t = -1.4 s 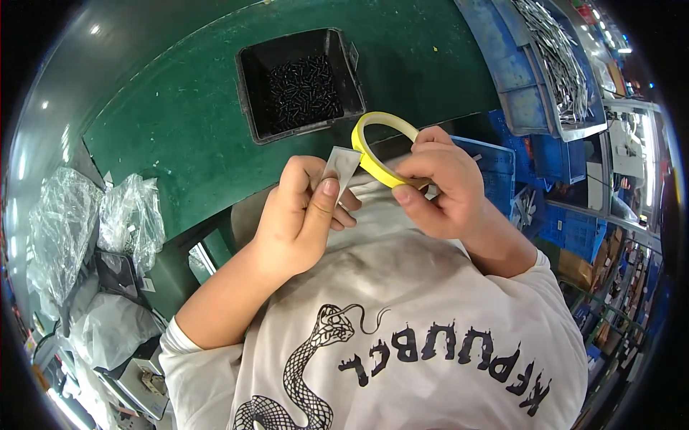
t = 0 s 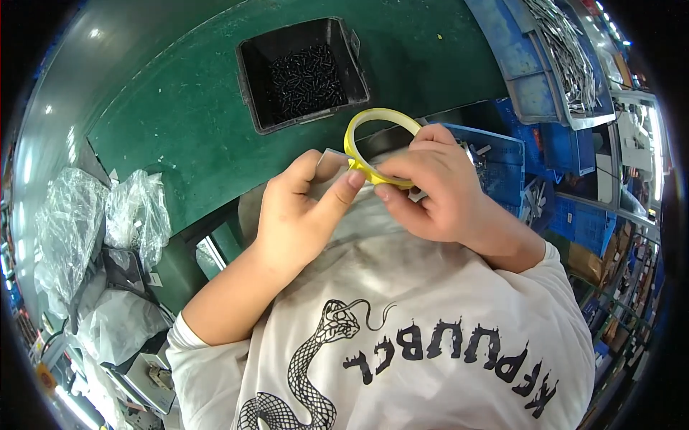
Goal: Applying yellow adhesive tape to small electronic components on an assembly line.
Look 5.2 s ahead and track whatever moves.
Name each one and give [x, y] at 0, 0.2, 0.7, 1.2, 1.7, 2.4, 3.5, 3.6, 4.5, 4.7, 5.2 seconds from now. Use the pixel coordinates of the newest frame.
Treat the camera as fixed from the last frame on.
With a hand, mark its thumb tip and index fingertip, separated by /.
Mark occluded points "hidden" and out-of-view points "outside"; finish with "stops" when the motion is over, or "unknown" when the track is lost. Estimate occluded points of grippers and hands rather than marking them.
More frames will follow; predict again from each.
flat silver metal strip: [326, 181] [322, 180] [334, 201] [331, 204] [326, 196] [323, 190] [331, 194] [331, 193] [319, 191] stops
left hand: [355, 175]/[350, 175] [341, 163]/[344, 183] [326, 153]/[336, 208] [327, 146]/[333, 205] [351, 174]/[334, 196] [338, 170]/[348, 181] [333, 168]/[329, 143] [333, 166]/[333, 144] [350, 185]/[325, 170] [343, 181]/[321, 176] [335, 181]/[318, 164]
right hand: [388, 185]/[386, 173] [381, 189]/[381, 178] [389, 194]/[381, 166] [402, 191]/[372, 173] [396, 182]/[369, 163] [395, 183]/[365, 163] [391, 184]/[362, 154] [392, 185]/[363, 154] [385, 188]/[355, 162] unknown

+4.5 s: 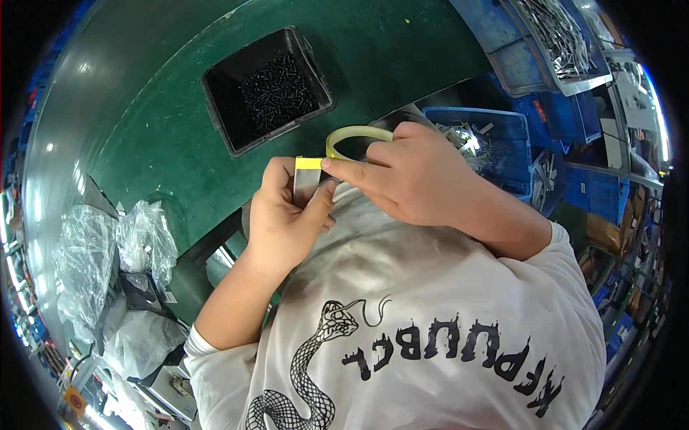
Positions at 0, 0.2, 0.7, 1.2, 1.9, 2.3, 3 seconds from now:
yellow tape roll: [363, 147] [362, 149] [359, 154] [368, 150] [369, 148] [372, 147] [351, 56]
flat silver metal strip: [305, 198] [304, 199] [309, 199] [300, 198] [306, 211] [312, 218] [292, 145]
left hand: [334, 188]/[308, 177] [328, 185]/[306, 184] [319, 186]/[300, 172] [311, 176]/[302, 152] [296, 174]/[300, 166] [298, 171]/[311, 166] [286, 61]/[289, 82]

